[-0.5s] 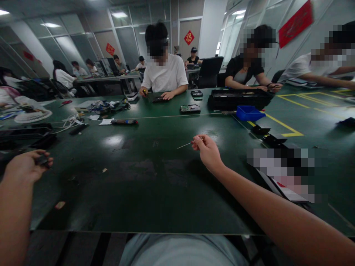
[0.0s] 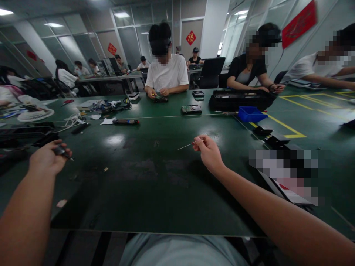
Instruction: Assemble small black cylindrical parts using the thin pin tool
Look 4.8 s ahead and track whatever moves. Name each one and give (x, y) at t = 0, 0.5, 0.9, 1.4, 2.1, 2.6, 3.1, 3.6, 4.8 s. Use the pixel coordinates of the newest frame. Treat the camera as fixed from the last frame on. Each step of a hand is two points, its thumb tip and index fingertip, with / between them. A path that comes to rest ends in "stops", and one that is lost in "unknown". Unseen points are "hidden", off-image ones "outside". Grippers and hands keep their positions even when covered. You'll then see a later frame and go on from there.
black cylindrical part with silver rim: hidden (133, 135) (162, 137) (165, 136) (166, 136) (167, 136) (169, 142) (174, 150) (174, 150)
small round metal insert: hidden hidden hidden (166, 137) (168, 137) (168, 137) (172, 142) (177, 150) (177, 150)

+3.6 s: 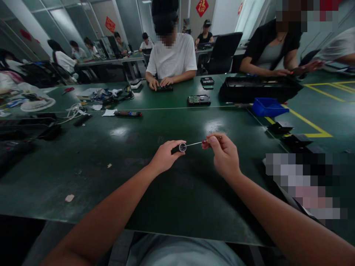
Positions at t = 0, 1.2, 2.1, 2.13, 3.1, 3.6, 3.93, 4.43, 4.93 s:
black cylindrical part with silver rim: (179, 149) (179, 148) (178, 147) (178, 147) (180, 147) (179, 148) (179, 148) (165, 135) (180, 151)
left hand: (184, 153)/(188, 143) (184, 152)/(186, 142) (182, 151)/(184, 141) (182, 151)/(184, 141) (184, 151)/(187, 141) (183, 152)/(186, 141) (182, 152)/(185, 142) (168, 132)/(170, 127) (185, 156)/(185, 150)
right hand: (211, 137)/(207, 137) (207, 138)/(204, 139) (204, 142)/(198, 140) (204, 142)/(198, 142) (211, 133)/(207, 141) (210, 136)/(206, 139) (210, 136)/(207, 139) (213, 134)/(209, 138) (212, 135)/(207, 138)

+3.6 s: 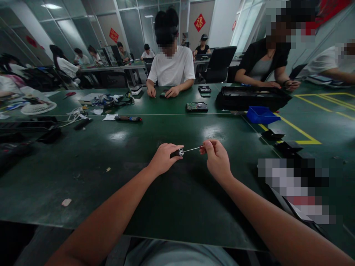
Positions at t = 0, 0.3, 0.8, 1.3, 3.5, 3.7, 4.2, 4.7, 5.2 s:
black cylindrical part with silver rim: (177, 153) (177, 153) (164, 140) (179, 156) (32, 158) (78, 141) (168, 140) (180, 152) (180, 151)
left hand: (181, 157)/(185, 146) (181, 157)/(183, 147) (167, 137)/(169, 132) (183, 161)/(183, 155) (32, 154)/(27, 153) (80, 137)/(78, 131) (173, 146)/(174, 133) (181, 156)/(186, 147) (183, 155)/(186, 146)

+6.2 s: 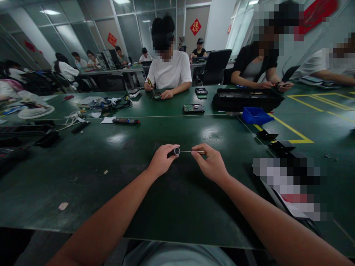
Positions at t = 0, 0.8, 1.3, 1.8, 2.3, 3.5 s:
thin pin tool with red handle: (192, 151) (193, 150) (196, 151) (197, 149) (198, 149) (203, 144)
small round metal insert: (177, 151) (177, 150) (179, 154) (179, 153) (185, 157) hidden
right hand: (192, 151)/(192, 151) (197, 147)/(197, 146) (203, 140)/(201, 146) (203, 143)/(200, 146) (202, 144)/(200, 146) (210, 141)/(206, 141)

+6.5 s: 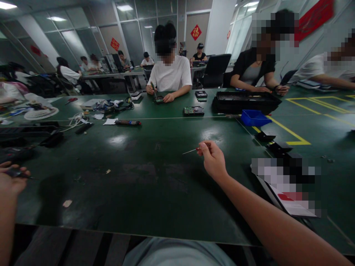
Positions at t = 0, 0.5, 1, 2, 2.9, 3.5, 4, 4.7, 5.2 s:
black cylindrical part with silver rim: hidden (48, 156) (121, 139) (175, 153) stops
right hand: (201, 143)/(199, 146) (201, 143)/(199, 146) (202, 143)/(199, 146) (201, 144)/(198, 145) (194, 146)/(199, 156) (197, 145)/(191, 150) (196, 148)/(194, 146) (204, 139)/(201, 146) (200, 142)/(198, 145)

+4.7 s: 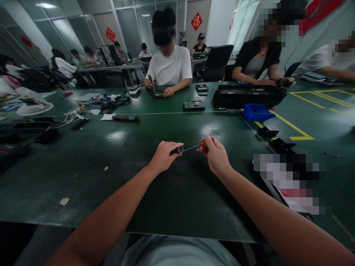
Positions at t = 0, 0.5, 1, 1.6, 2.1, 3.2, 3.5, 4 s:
black cylindrical part with silver rim: (177, 150) (177, 149) (175, 149) (175, 149) (175, 149) (176, 150) (174, 149) (166, 139)
left hand: (180, 153)/(184, 144) (179, 153)/(182, 143) (178, 153)/(181, 143) (177, 153)/(180, 144) (178, 153)/(181, 143) (179, 155)/(182, 145) (177, 153)/(179, 144) (174, 139)/(172, 139)
right hand: (205, 135)/(201, 141) (201, 137)/(198, 141) (196, 140)/(199, 150) (197, 140)/(193, 147) (198, 141)/(196, 142) (201, 139)/(198, 143) (202, 139)/(200, 143) (204, 138)/(201, 141)

